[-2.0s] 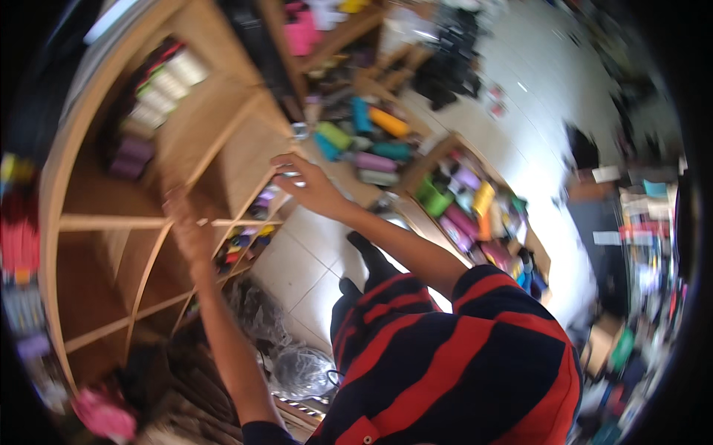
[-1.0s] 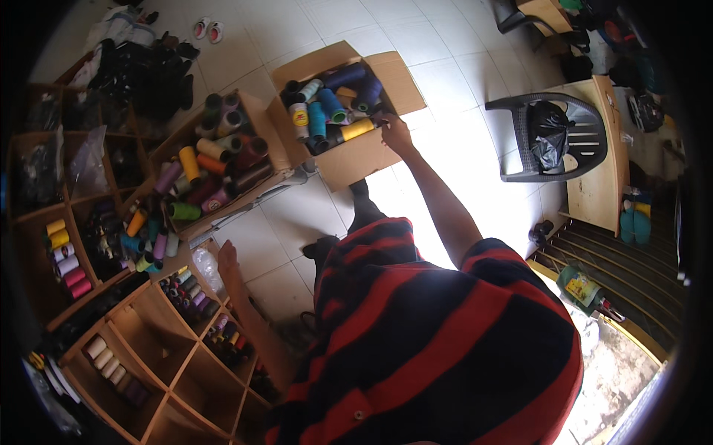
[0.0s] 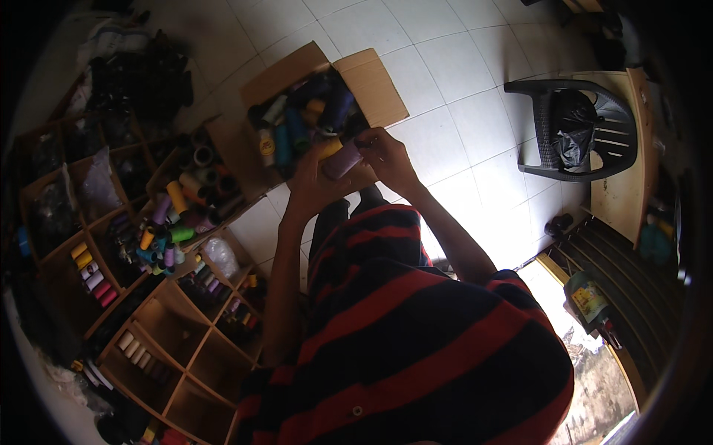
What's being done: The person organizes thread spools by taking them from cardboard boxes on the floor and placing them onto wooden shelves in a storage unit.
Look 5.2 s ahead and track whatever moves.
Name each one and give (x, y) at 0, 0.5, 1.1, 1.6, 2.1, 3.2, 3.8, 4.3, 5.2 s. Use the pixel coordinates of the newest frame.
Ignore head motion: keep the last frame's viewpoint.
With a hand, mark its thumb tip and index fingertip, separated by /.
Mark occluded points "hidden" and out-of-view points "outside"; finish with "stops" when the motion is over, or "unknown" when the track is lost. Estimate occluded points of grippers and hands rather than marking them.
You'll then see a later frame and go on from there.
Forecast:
purple thread spool: (342, 160) (328, 171) (306, 182) (309, 183) (306, 185) (304, 194) (308, 189) (302, 194) (308, 199)
blue thread spool: (296, 129) (296, 129) (296, 129) (296, 129) (296, 129) (296, 129) (296, 129) (296, 129) (354, 130)
navy thread spool: hidden (306, 95) (314, 118) (314, 111) (335, 99) stops
left hand: (340, 174)/(326, 146) (325, 152)/(323, 148) (302, 163)/(303, 159) (304, 165)/(303, 162) (300, 167)/(301, 164) (298, 179)/(299, 176) (307, 172)/(302, 169) (295, 178)/(293, 176) (303, 184)/(302, 183)
right hand: (364, 149)/(361, 137) (346, 128)/(346, 125) (321, 137)/(330, 111) (332, 129)/(325, 101) (362, 107)/(355, 100) (346, 102)/(346, 87) (372, 119)/(370, 113) (318, 149)/(305, 139) (380, 122)/(368, 113)

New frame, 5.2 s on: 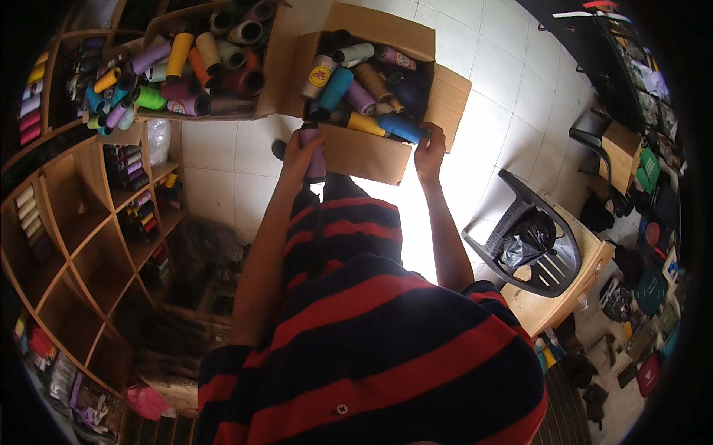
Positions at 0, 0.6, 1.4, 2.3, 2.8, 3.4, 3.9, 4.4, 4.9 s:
purple thread spool: (313, 154) (313, 156) (313, 156) (310, 157) (309, 156) (309, 158) (303, 162) (304, 162) (288, 159)
pink-lilac labelled thread spool: (397, 58) (397, 58) (397, 58) (397, 58) (397, 58) (397, 58) (395, 70) (425, 72) (409, 70)
navy thread spool: (409, 96) (409, 96) (409, 96) (370, 78) (377, 89) stops
left hand: (321, 137)/(317, 134) (322, 140)/(317, 138) (322, 141)/(316, 139) (319, 142)/(314, 139) (320, 141)/(314, 139) (319, 144)/(314, 142) (312, 147)/(307, 145) (312, 147)/(307, 145) (290, 138)/(293, 143)
right hand: (425, 139)/(423, 124) (392, 137)/(401, 118) (386, 132)/(398, 112) (371, 91)/(384, 73) (395, 101)/(412, 95) (401, 77)/(410, 70) (408, 79)/(414, 75) (422, 88)/(423, 84) (363, 81)/(361, 69)

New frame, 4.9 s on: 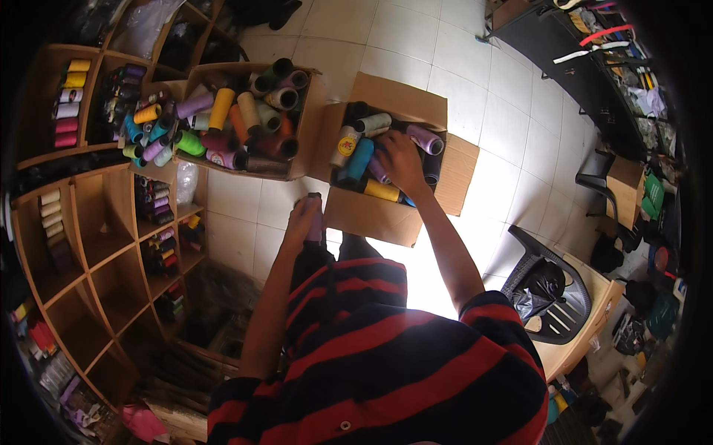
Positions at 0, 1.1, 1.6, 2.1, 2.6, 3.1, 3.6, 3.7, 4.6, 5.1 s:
purple thread spool: (314, 218) (212, 253) (194, 266) (177, 265) (96, 233) (64, 239) (58, 241) stops
purple thread spool: (195, 105) (195, 105) (195, 105) (210, 92) (148, 128) (121, 178) (121, 201) (120, 202) (70, 228) (57, 225)
left hand: (317, 199)/(319, 204) (209, 235)/(221, 233) (183, 252)/(198, 245) (167, 255)/(179, 247) (103, 235)/(102, 229) (63, 237)/(65, 244) (61, 234)/(59, 247) (67, 232)/(65, 245) (72, 235)/(74, 240) (72, 230)/(74, 232)
right hand: (384, 151)/(382, 140) (244, 155)/(233, 140) (222, 134)/(214, 122) (223, 99)/(219, 78) (157, 122)/(163, 124) (134, 176)/(132, 163) (135, 199)/(133, 185) (134, 200)/(131, 185) (74, 223)/(74, 214) (58, 228)/(54, 219)

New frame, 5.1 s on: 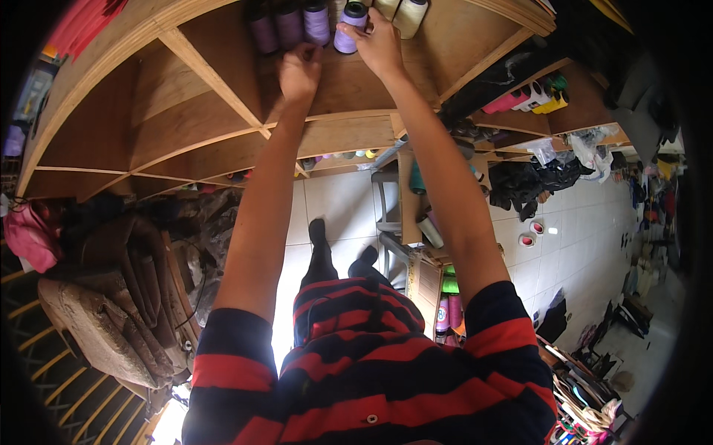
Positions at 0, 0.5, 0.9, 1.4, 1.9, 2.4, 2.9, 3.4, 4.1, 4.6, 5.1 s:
purple thread spool: (350, 28) (342, 22) (335, 18) stops
bright green thread spool: (455, 284) (455, 284) (455, 284) (455, 284) (455, 284) (459, 283) (484, 331) (491, 315) (502, 316) stops
bright green thread spool: (454, 268) (454, 268) (454, 268) (454, 268) (454, 268) (454, 268) (454, 268) (456, 269) (490, 253) (505, 294) (495, 318)
white thread spool: hidden hidden hidden (473, 284) (473, 284) (473, 284) (473, 284) (473, 284) (494, 299) (489, 310) (489, 312)
left hand: (320, 49)/(312, 48) (319, 48)/(313, 47) (303, 48)/(298, 48) (290, 37)/(277, 38) (411, 168)/(410, 165) (423, 231)/(440, 218) (426, 232)/(442, 222) (447, 271)/(459, 268) (486, 253)/(487, 241) (496, 295)/(504, 291) (496, 309)/(501, 311)
right hand: (339, 24)/(355, 13) (336, 38)/(352, 30) (327, 58)/(347, 43) (416, 259)/(419, 251) (430, 301)/(431, 296) (445, 283)/(456, 285) (480, 323)/(486, 332) (469, 304)/(482, 306) (496, 306)/(499, 310) (479, 316)/(494, 314) (488, 315)/(505, 314)

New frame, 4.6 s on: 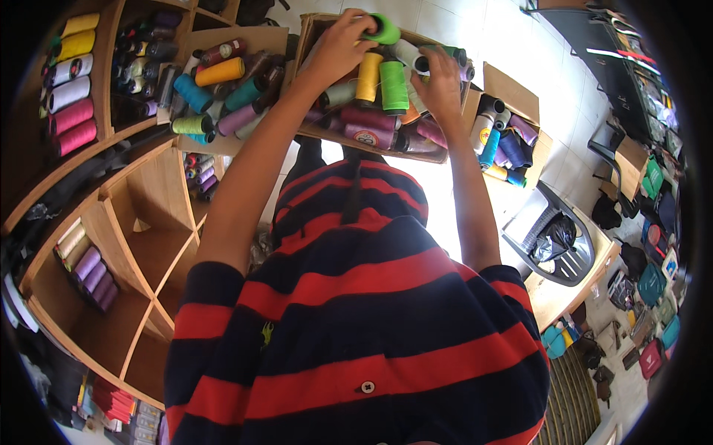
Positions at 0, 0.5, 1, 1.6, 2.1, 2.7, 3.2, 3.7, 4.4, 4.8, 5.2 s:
large lilac thread spool: hidden hidden hidden hidden (313, 110) (386, 122) (397, 130) (385, 109) (360, 97) (363, 87) (378, 77)
slim purple thread spool: hidden hidden hidden hidden hidden hidden hidden hidden (321, 110) (327, 100) (338, 96)
mauve thread spool: hidden hidden hidden hidden hidden hidden hidden hidden (340, 103) (344, 90) (357, 83)
bright green thread spool: (381, 30) (421, 57) (464, 113) (448, 111) stops
left hand: (375, 44)/(372, 31) (399, 54)/(410, 45) (331, 112)/(325, 106) (333, 113)/(319, 103) (303, 102)/(298, 103) (338, 128)/(324, 108) (344, 130)/(345, 105) (348, 126)/(323, 115) (327, 91)/(322, 99) (331, 85)/(320, 91) (342, 89)/(328, 94)
right hand: (414, 72)/(422, 49) (415, 64)/(426, 36) (460, 128)/(482, 123) (432, 116)/(447, 108) (321, 130)/(325, 104) (382, 130)/(379, 108) (393, 138)/(391, 113) (376, 116)/(376, 91) (350, 106)/(349, 85) (351, 89)/(355, 74) (366, 78)/(365, 65)

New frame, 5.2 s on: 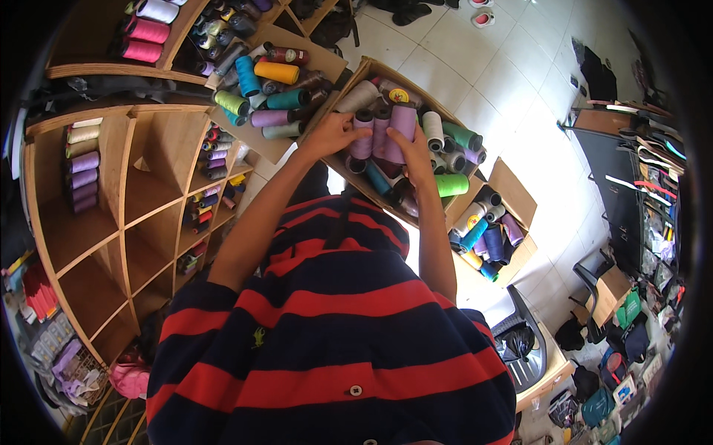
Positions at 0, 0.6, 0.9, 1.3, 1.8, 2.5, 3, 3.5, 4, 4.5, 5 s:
large lilac thread spool: (400, 133) (397, 148) (404, 143) (408, 145) (302, 139) (288, 154) (272, 148) (172, 150) (114, 136) (92, 122) (93, 115)
slim purple thread spool: (361, 136) (360, 135) (320, 127) (121, 152) (92, 140) (91, 138) (83, 147) stops
mauve thread spool: (381, 132) (378, 138) (384, 140) (379, 150) (277, 140) (268, 158) (250, 159) (167, 165) (96, 127) stops
left hand: (367, 132)/(353, 132) (368, 131)/(357, 130) (318, 124)/(313, 124) (118, 148)/(125, 153) (90, 132)/(92, 143) (95, 134)/(77, 140) (105, 142)/(92, 142) (182, 178)/(174, 157) (110, 126)/(100, 133) stops
right hand: (390, 130)/(394, 120) (394, 144)/(393, 131) (403, 137)/(397, 129) (412, 140)/(396, 132) (302, 134)/(293, 125) (286, 147)/(279, 139) (267, 142)/(261, 139) (164, 144)/(166, 146) (110, 148)/(109, 126) (92, 131)/(89, 110) (101, 122)/(94, 106)

